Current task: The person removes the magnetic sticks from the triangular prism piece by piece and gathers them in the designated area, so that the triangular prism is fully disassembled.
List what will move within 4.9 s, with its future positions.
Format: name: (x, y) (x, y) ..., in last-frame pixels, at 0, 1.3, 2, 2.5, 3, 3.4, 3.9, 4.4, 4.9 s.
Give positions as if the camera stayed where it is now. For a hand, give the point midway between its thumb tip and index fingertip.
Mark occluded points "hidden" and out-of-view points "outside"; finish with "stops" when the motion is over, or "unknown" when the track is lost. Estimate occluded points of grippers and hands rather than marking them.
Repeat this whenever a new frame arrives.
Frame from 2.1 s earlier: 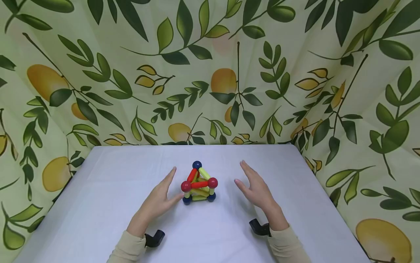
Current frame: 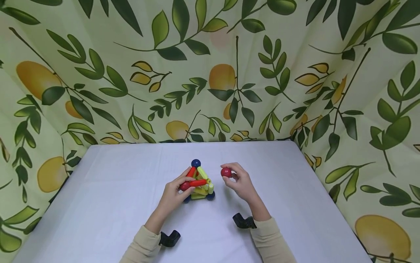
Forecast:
red magnetic ball: (226, 172) (230, 160) stops
short red magnetic stick: (198, 183) (198, 183) (198, 183) (198, 183) (198, 183) (198, 184) (198, 184) (222, 166) (241, 165)
right hand: (224, 173) (231, 160) (237, 161) (216, 175) (206, 182) (202, 185) (200, 184) (227, 169) (246, 165)

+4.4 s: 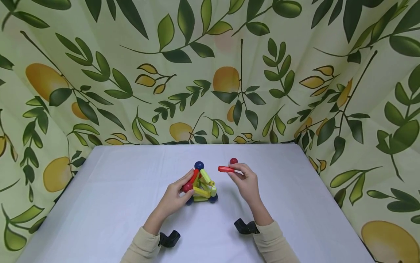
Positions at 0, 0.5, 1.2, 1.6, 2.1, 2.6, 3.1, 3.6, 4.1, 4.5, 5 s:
short red magnetic stick: (226, 169) (245, 167) (244, 171) stops
short light green magnetic stick: (205, 175) (205, 175) (205, 175) (205, 175) (205, 175) (205, 175) (204, 176) (205, 175) (207, 174) (219, 171) (248, 170)
right hand: (231, 171) (250, 167) (250, 171) (250, 171) (250, 168) (221, 174) (208, 180) (208, 178) (212, 176) (224, 173) (253, 171)

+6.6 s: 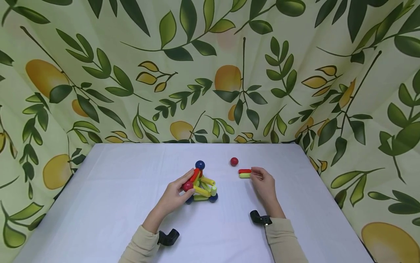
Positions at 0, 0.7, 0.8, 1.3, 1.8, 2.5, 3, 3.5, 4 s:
short light green magnetic stick: (214, 191) (214, 191) (214, 190) (214, 189) (217, 187) (232, 178) (246, 178) stops
right hand: (253, 173) (219, 186) (218, 188) (214, 190) (218, 186) (237, 176) (251, 177) (254, 179) (255, 178)

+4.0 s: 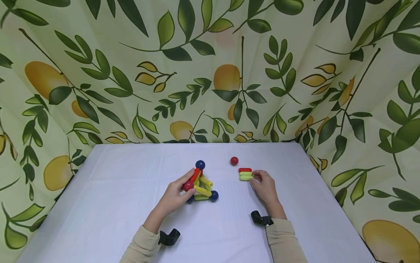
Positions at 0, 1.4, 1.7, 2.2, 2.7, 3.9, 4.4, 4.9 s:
long yellow magnetic stick: (207, 181) (207, 182) (209, 180) (212, 179) (246, 167) (271, 171) stops
right hand: (255, 177) (210, 185) (213, 184) (219, 182) (256, 166) (284, 169) (288, 168) (258, 164)

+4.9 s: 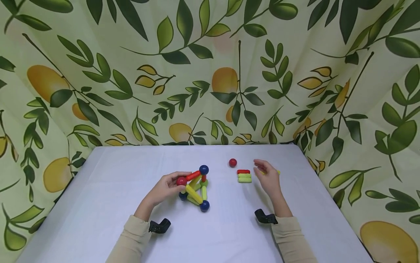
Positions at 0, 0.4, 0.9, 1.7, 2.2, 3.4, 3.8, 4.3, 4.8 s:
dark blue magnetic ball: (204, 169) (212, 181) (211, 181) (211, 179) (212, 180) (220, 171) (220, 166) stops
short red magnetic stick: (204, 178) (211, 190) stops
right hand: (256, 165) (213, 182) (209, 183) (209, 182) (210, 182) (220, 171) (220, 165) (221, 164) (224, 165)

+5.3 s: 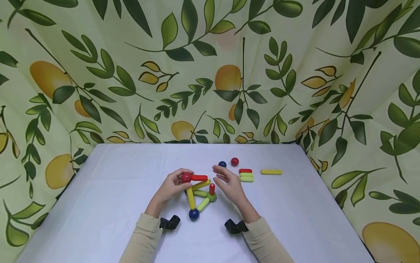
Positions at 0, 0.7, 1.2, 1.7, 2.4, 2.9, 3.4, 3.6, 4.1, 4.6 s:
short red magnetic stick: (212, 189) (212, 187) (213, 187) (215, 184) (245, 185) stops
right hand: (215, 173) (208, 182) (211, 187) (217, 184) (250, 184) (254, 183) (252, 178) (238, 180) (210, 179) (204, 177)

